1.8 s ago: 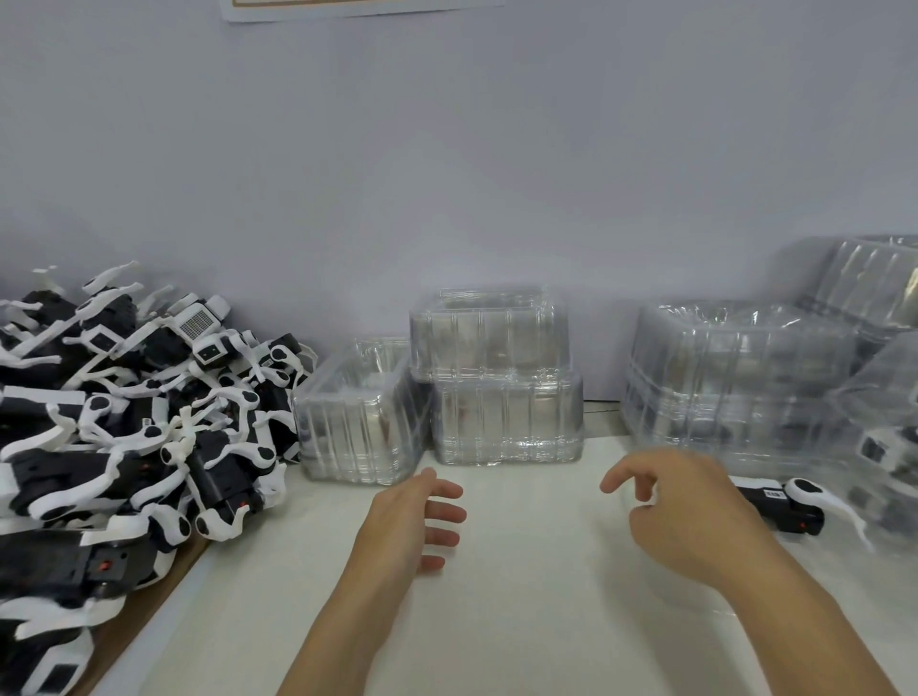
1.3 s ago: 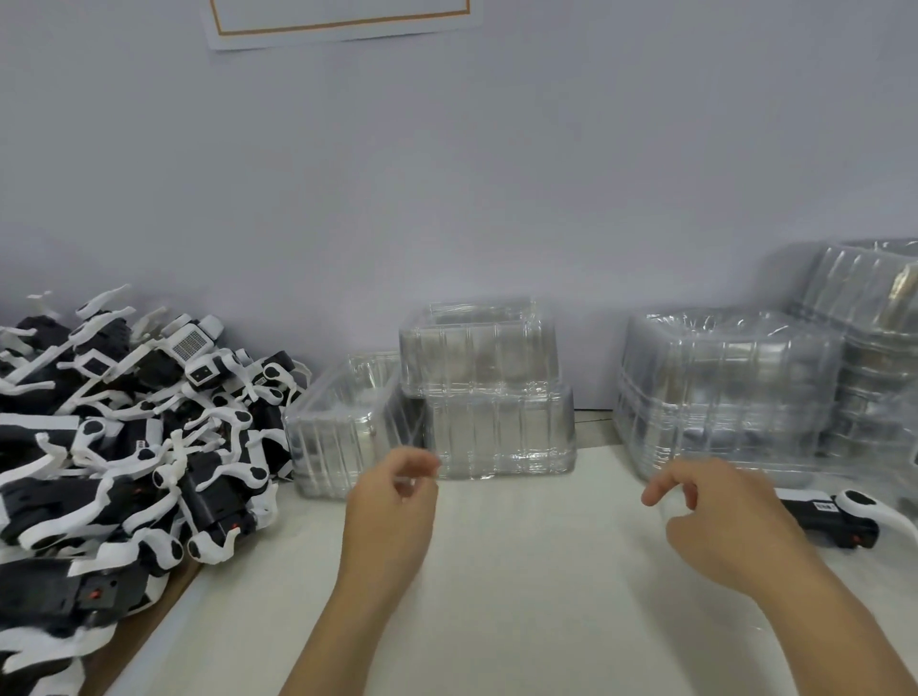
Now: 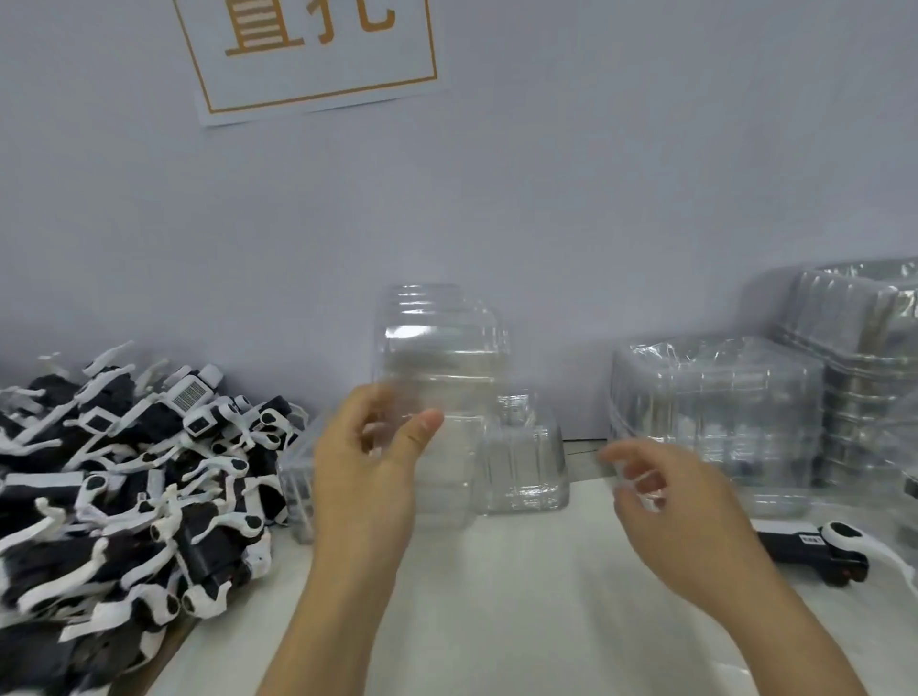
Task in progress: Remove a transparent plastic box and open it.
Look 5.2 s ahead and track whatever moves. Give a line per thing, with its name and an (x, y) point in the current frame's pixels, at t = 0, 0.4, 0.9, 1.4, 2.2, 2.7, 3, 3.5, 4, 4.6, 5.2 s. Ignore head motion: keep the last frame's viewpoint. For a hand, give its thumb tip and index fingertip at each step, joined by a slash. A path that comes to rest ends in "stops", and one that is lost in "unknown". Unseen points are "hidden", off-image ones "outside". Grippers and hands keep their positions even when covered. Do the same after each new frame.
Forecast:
stack of clear plastic boxes: (435, 402) (407, 491) (420, 516) (426, 514) (423, 505) (526, 461) (531, 424) (492, 389) (501, 388) stops
single clear plastic box: hidden hidden hidden hidden hidden (300, 494) (278, 481) (289, 482) (299, 501) (440, 570) (443, 540)
left hand: (435, 412)/(423, 398) (411, 486)/(408, 473) (405, 470)/(400, 471) (409, 470)/(398, 459) (445, 504)/(390, 465) (285, 465)/(224, 444) (212, 484)/(192, 471) (207, 499)/(224, 476) (373, 501)/(300, 432) (479, 593)/(513, 529) (382, 501)/(367, 522)
right hand: (615, 489)/(592, 462) (439, 494)/(425, 490) (457, 492)/(444, 487) (461, 488)/(452, 484) (472, 480)/(456, 479) (587, 438)/(573, 431) (588, 410)/(576, 395) (513, 423)/(510, 438) (507, 455)/(490, 460) (541, 507)/(543, 500) (518, 557)/(525, 475)

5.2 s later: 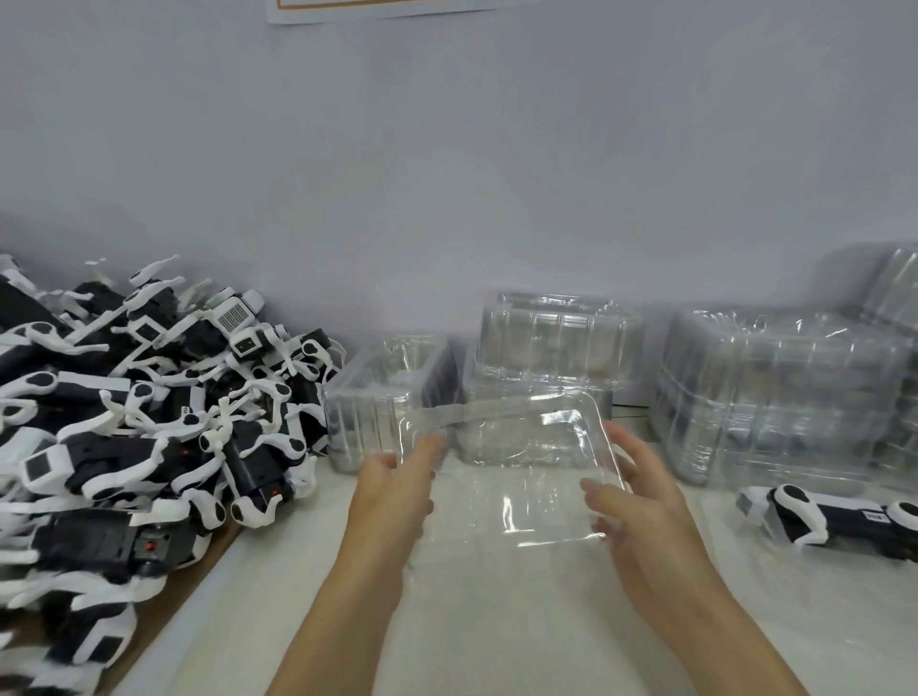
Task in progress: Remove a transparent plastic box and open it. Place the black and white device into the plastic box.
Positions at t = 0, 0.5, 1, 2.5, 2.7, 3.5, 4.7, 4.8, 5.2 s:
single clear plastic box: (509, 474) (512, 500) (531, 535) (522, 545) (524, 546) (524, 546) (538, 555) (540, 555) (531, 569)
black and white robot dog: (260, 471) (260, 471) (260, 471) hidden (342, 361) (602, 411) (590, 408) (576, 421) (536, 466)
left hand: (440, 432)/(419, 453) (414, 421)/(366, 445) (291, 520)/(281, 493) unknown
right hand: (575, 500)/(587, 423) (587, 488)/(589, 449) (606, 499)/(615, 471) (582, 487)/(608, 472) (597, 468)/(626, 449) (569, 440)/(572, 412) (569, 432)/(576, 384) (563, 446)/(560, 390) (529, 483)/(519, 440)

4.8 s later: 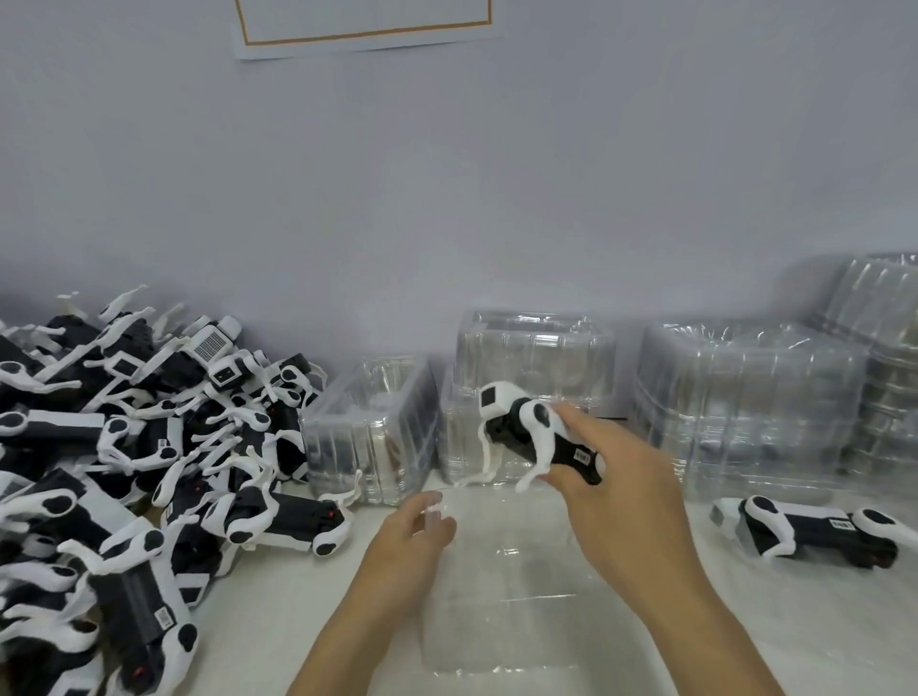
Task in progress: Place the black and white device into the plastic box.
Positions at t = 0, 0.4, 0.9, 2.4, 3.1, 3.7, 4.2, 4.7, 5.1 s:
single clear plastic box: (516, 578) (507, 594) (490, 589) (481, 597) (484, 591) stops
black and white robot dog: (548, 442) (511, 488) (497, 518) (490, 528) (487, 532) (485, 543) (484, 546) stops
left hand: (447, 514)/(447, 487) (435, 513)/(422, 499) (422, 515)/(425, 485) (426, 488)/(428, 495) (423, 499)/(430, 501) (421, 518)/(427, 499) (422, 544)/(427, 503) (417, 546)/(426, 503) (432, 520)/(429, 497)
right hand: (535, 468)/(528, 414) (504, 506)/(493, 463) (512, 533)/(486, 516) (495, 554)/(448, 509) (492, 553)/(452, 508) (492, 555)/(460, 511) (488, 549)/(458, 506) (452, 546)/(450, 550) (457, 529)/(438, 520)

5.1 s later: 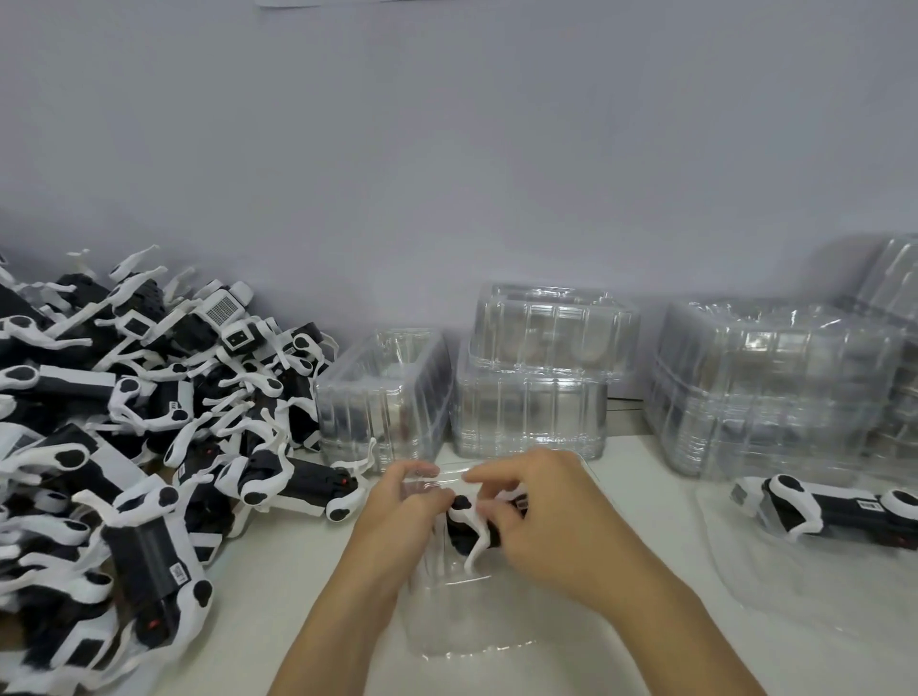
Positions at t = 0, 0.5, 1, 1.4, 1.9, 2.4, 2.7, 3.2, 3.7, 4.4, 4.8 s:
single clear plastic box: (506, 557) (512, 554) (512, 553) (513, 548) (512, 549) (521, 547) (521, 547) (507, 547) (512, 542) (481, 442) (415, 395)
black and white robot dog: (498, 519) (509, 519) (508, 518) (508, 514) (505, 514) (499, 516) (499, 517) (499, 511) (510, 512) (472, 431) (431, 384)
left hand: (449, 488)/(446, 465) (450, 484)/(447, 460) (452, 482)/(445, 459) (452, 480)/(443, 458) (454, 479)/(444, 457) (445, 472)/(446, 460) (439, 477)/(443, 461) (429, 464)/(443, 437) (554, 561)/(520, 478) (494, 450)/(467, 415) (358, 388)/(440, 397)
right hand: (477, 496)/(458, 487) (552, 518)/(548, 484) (566, 510)/(555, 490) (512, 485)/(509, 465) (518, 487)/(495, 472) (463, 494)/(477, 518) (479, 499)/(476, 516) (537, 478)/(535, 482) (538, 467)/(527, 481) (655, 406)/(631, 380) (478, 435)/(469, 405)

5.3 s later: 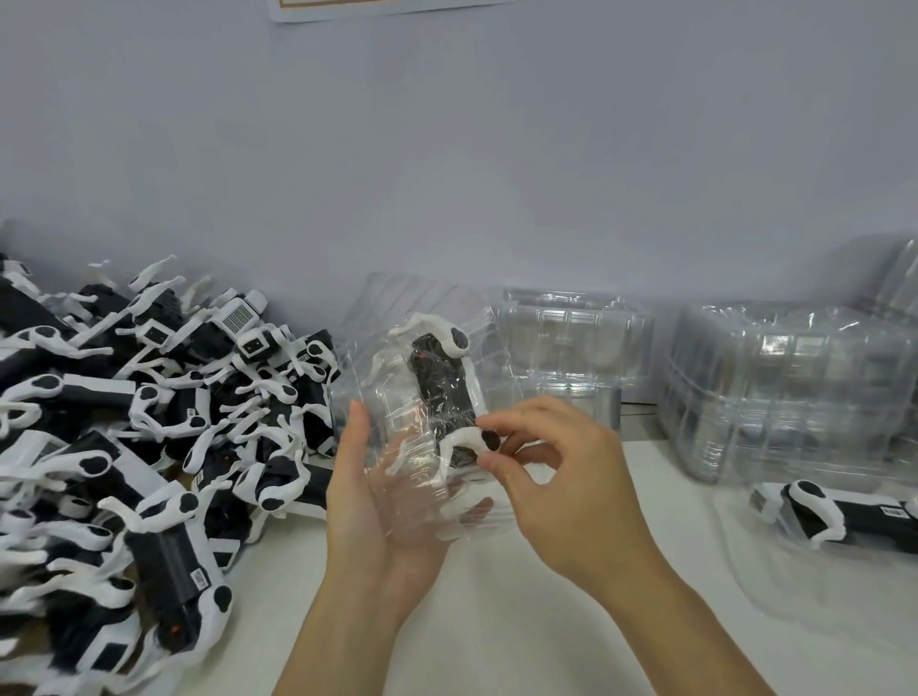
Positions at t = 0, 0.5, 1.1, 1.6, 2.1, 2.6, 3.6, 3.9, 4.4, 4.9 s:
single clear plastic box: (430, 406) (435, 405) (484, 433) (483, 434) (484, 433) (526, 443) (524, 503) (530, 505) (577, 478) (759, 428)
black and white robot dog: (445, 392) (456, 392) (509, 417) (508, 417) (504, 418) (506, 447) (522, 477) (528, 467) (583, 451) (769, 393)
left hand: (370, 398)/(464, 412) (378, 401)/(452, 406) (454, 415)/(489, 415) (443, 413)/(492, 412) (453, 410)/(483, 407) (559, 487)/(496, 441) (474, 456)/(447, 465) (457, 437)/(445, 451) (513, 435)/(512, 428) (684, 380)/(705, 396)
right hand: (479, 453)/(469, 421) (490, 458)/(484, 436) (536, 385)/(544, 346) (533, 387)/(541, 345) (539, 386)/(540, 351) (636, 364)/(605, 390) (570, 448)/(597, 407) (591, 424)/(600, 418) (667, 384)/(681, 371) (914, 331)/outside

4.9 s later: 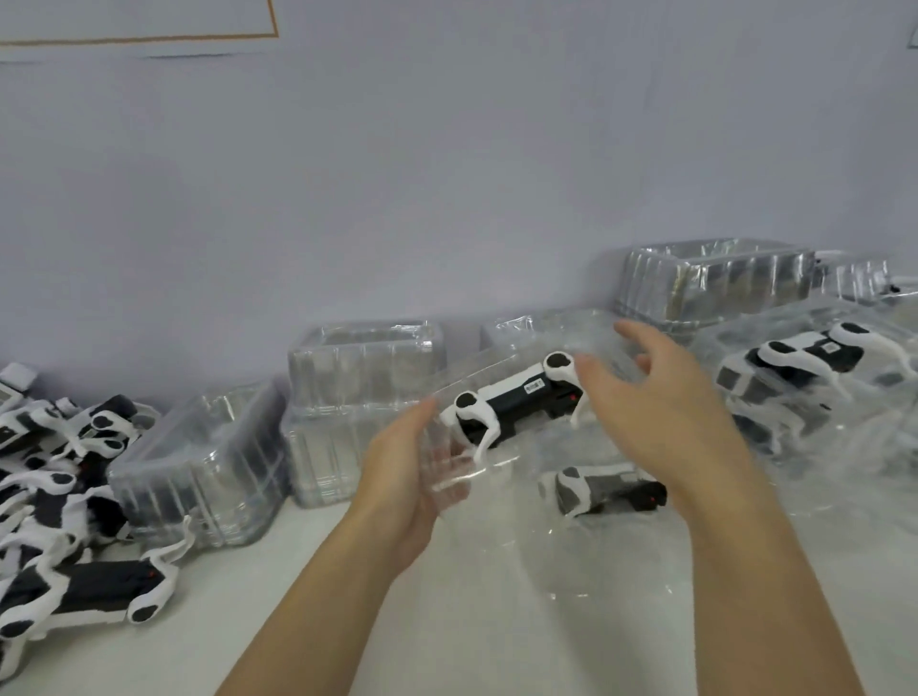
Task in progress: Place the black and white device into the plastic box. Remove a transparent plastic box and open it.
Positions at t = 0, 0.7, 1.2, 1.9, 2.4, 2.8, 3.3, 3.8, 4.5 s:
stack of clear plastic boxes: (367, 364) (367, 364) (367, 364) (367, 364) (367, 364) (374, 358) (322, 306) (251, 473) (253, 485)
single clear plastic box: (528, 428) (588, 463) (557, 492) (584, 477) (605, 457) stops
black and white robot dog: (519, 400) (585, 425) (554, 449) (570, 442) (597, 436) stops
left hand: (445, 402)/(465, 413) (519, 411)/(537, 416) (486, 412)/(491, 413) (515, 403)/(517, 419) (405, 385)/(390, 341) (383, 369)/(366, 351) (325, 372)/(294, 356) (245, 457)/(240, 475) (251, 441)/(251, 447)
right hand: (577, 344)/(612, 304) (614, 374)/(629, 338) (609, 404)/(610, 358) (571, 390)/(560, 356) (510, 384)/(491, 356) (463, 390)/(440, 366) (361, 424)/(366, 389) (292, 472)/(282, 473) (287, 466)/(270, 475)

